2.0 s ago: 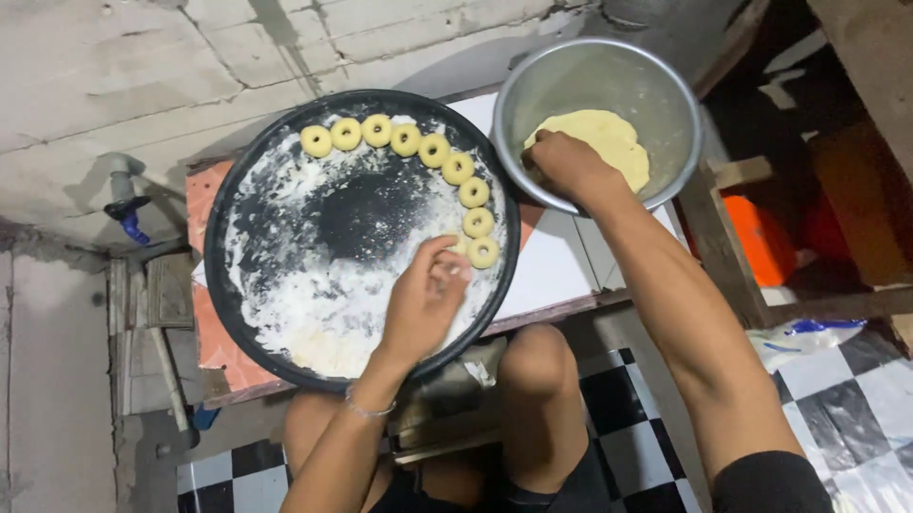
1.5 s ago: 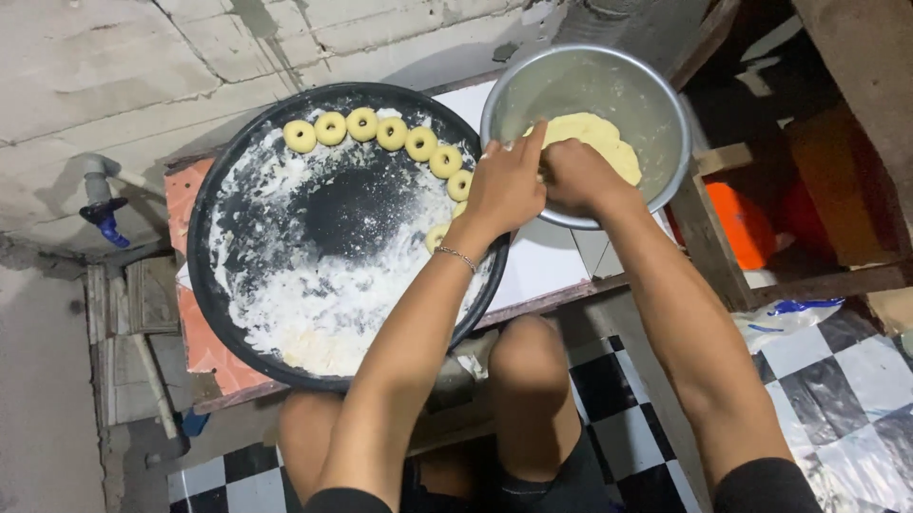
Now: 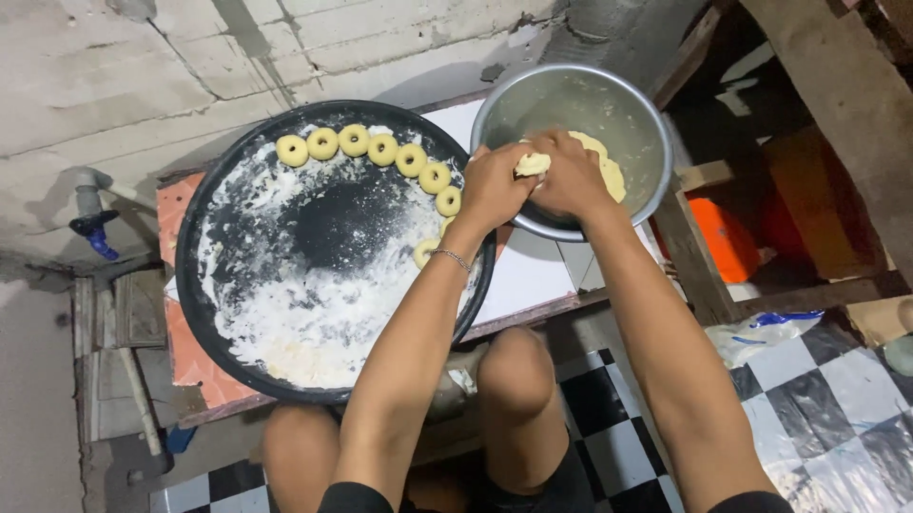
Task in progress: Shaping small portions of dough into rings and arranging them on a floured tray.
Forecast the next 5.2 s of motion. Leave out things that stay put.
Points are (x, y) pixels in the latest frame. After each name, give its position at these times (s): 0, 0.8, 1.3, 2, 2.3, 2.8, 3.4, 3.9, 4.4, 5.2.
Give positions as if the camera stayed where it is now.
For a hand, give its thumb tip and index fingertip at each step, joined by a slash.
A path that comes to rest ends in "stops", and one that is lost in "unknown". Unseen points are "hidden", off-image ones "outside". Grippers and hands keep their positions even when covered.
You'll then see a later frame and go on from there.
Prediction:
small pale yellow dough portion: (532, 165) (528, 170) (417, 193) (518, 161) (539, 163) hidden hidden hidden (543, 170) (539, 173)
left hand: (537, 174)/(542, 160) (538, 184)/(539, 164) (419, 157)/(408, 160) (534, 159)/(529, 135) (542, 171)/(526, 150) (517, 161)/(518, 169) (534, 175)/(531, 188) (536, 154)/(531, 146) (530, 160)/(529, 159) (539, 176)/(532, 165)
right hand: (524, 187)/(526, 141) (522, 186)/(514, 156) (512, 196)/(502, 145) (529, 169)/(525, 161) (532, 147)/(528, 146) (534, 154)/(526, 152) (544, 165)/(537, 166) (553, 145)/(543, 144) (523, 198)/(522, 143) (520, 186)/(524, 154)

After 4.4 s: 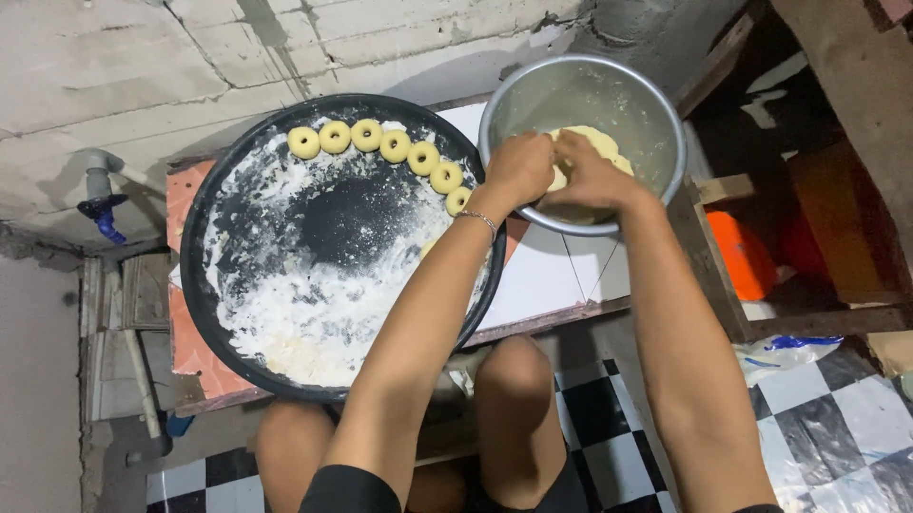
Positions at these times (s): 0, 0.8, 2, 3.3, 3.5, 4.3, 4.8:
small pale yellow dough portion: (556, 175) (552, 178) hidden hidden (375, 279) (370, 292) (379, 287)
left hand: (543, 165)/(542, 163) (552, 182)/(545, 169) (267, 238)/(334, 228) (316, 214)/(377, 213) (305, 228)/(372, 211) (304, 235)/(372, 240) (297, 232)/(375, 218)
right hand: (534, 203)/(536, 147) (531, 190)/(537, 157) (345, 237)/(346, 216) (363, 272)/(340, 291) (385, 229)/(344, 227) (395, 229)/(357, 233) (399, 231)/(350, 231)

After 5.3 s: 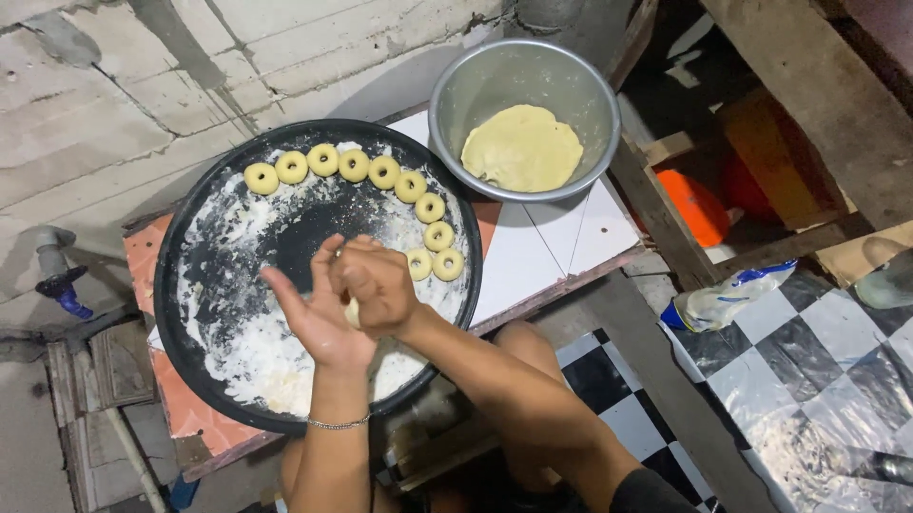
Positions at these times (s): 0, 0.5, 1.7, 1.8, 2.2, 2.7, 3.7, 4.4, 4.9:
small pale yellow dough portion: (352, 311) hidden (360, 316) (376, 311) (337, 314) (360, 299) (366, 316) (340, 314) (313, 304)
left hand: (259, 277)/(332, 239) (246, 282)/(311, 253) (248, 306)/(309, 240) (253, 289)/(321, 226) (262, 285)/(340, 236) (304, 281)/(357, 237) (266, 283)/(330, 242) (257, 279)/(332, 254) (230, 284)/(300, 249)
right hand: (349, 267)/(335, 296) (328, 304)/(309, 286) (344, 315)/(337, 290) (444, 247)/(364, 276) (367, 293)/(333, 270) (375, 219)/(358, 209) (398, 256)/(350, 297) (411, 275)/(344, 275) (343, 322)/(328, 310)

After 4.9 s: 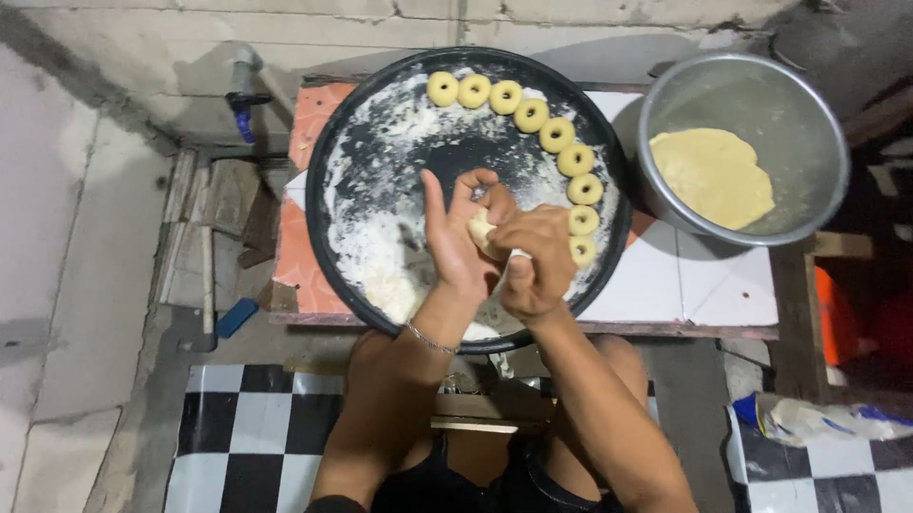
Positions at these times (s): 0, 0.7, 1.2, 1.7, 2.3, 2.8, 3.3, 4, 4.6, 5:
small pale yellow dough portion: (484, 231) (519, 250) (517, 260) (525, 270) (515, 260) (530, 258) (509, 265) (518, 257) (512, 257) (522, 256)
left hand: (415, 176)/(487, 174) (457, 189)/(512, 179) (448, 207)/(515, 214) (472, 202)/(537, 210) (464, 191)/(536, 197) (487, 194)/(539, 182) (459, 191)/(522, 200) (456, 191)/(520, 187) (455, 188)/(527, 193) (472, 188)/(529, 163)
right hand: (518, 262)/(497, 244) (575, 225)/(521, 228) (579, 249)/(525, 215) (629, 204)/(557, 194) (582, 197)/(548, 172) (626, 226)/(556, 199) (576, 249)/(515, 233) (579, 229)/(520, 227) (606, 249)/(528, 209) (615, 228)/(538, 201)

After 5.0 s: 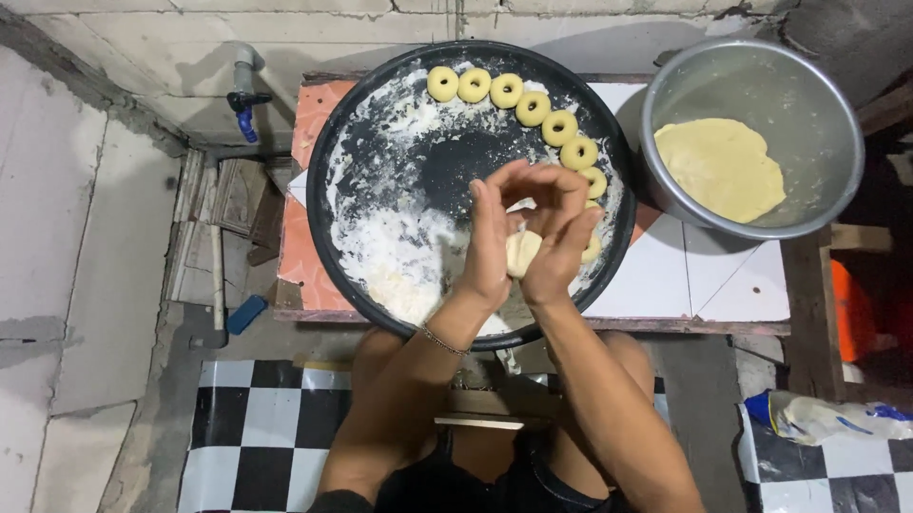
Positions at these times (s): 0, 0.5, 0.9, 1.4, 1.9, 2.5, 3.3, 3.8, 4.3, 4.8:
small pale yellow dough portion: (522, 252) (508, 257) (530, 248) (494, 242) (509, 240) (529, 253) (530, 252) (522, 256) (516, 258) (509, 255)
left hand: (469, 185)/(529, 158) (438, 198)/(518, 197) (486, 174)/(559, 165) (434, 184)/(502, 199) (454, 178)/(506, 166) (463, 178)/(532, 170) (461, 196)/(531, 174) (463, 193)/(514, 160) (452, 185)/(524, 170) (434, 190)/(509, 187)
right hand: (616, 223)/(538, 196) (609, 249)/(540, 204) (623, 185)/(546, 206) (526, 221)/(496, 227) (546, 191)/(506, 185) (618, 210)/(532, 214) (600, 210)/(531, 209) (589, 195)/(536, 190) (599, 221)/(525, 237) (570, 256)/(510, 228)

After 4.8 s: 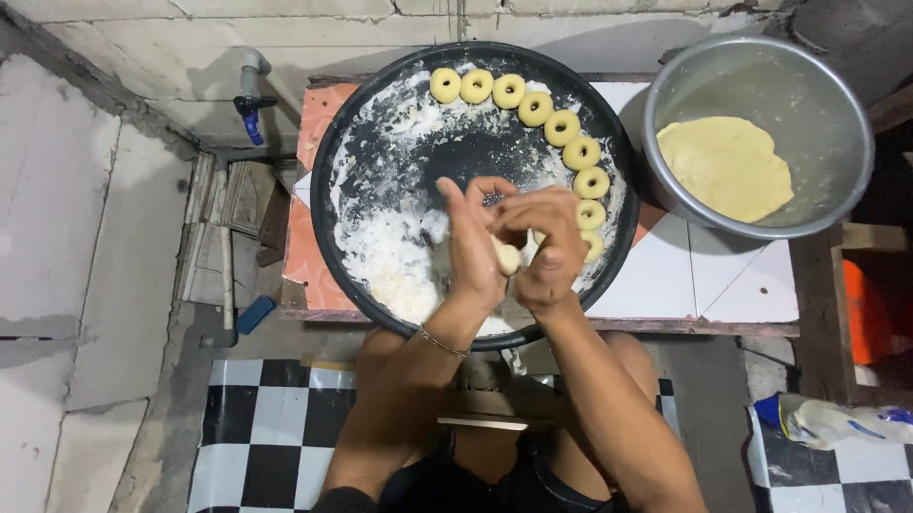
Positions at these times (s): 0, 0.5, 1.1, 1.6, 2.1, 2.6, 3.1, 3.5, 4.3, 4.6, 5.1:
small pale yellow dough portion: (506, 256) (514, 258) (523, 260) (525, 257) (513, 268) (520, 267) (515, 268) (514, 254) (520, 249) (513, 265) (511, 273)
left hand: (432, 192)/(507, 188) (475, 198)/(517, 186) (486, 191)/(539, 197) (490, 200)/(545, 195) (450, 197)/(523, 194) (484, 207)/(534, 174) (442, 186)/(511, 176) (469, 188)/(536, 183) (474, 190)/(542, 182) (437, 189)/(522, 182) (482, 176)/(546, 218)
right hand: (564, 257)/(507, 229) (550, 222)/(511, 211) (599, 191)/(552, 178) (522, 206)/(559, 193) (564, 287)/(505, 264) (561, 191)/(542, 188) (591, 236)/(504, 252) (549, 186)/(537, 174) (587, 221)/(550, 165) (601, 252)/(546, 204) (553, 240)/(569, 189)

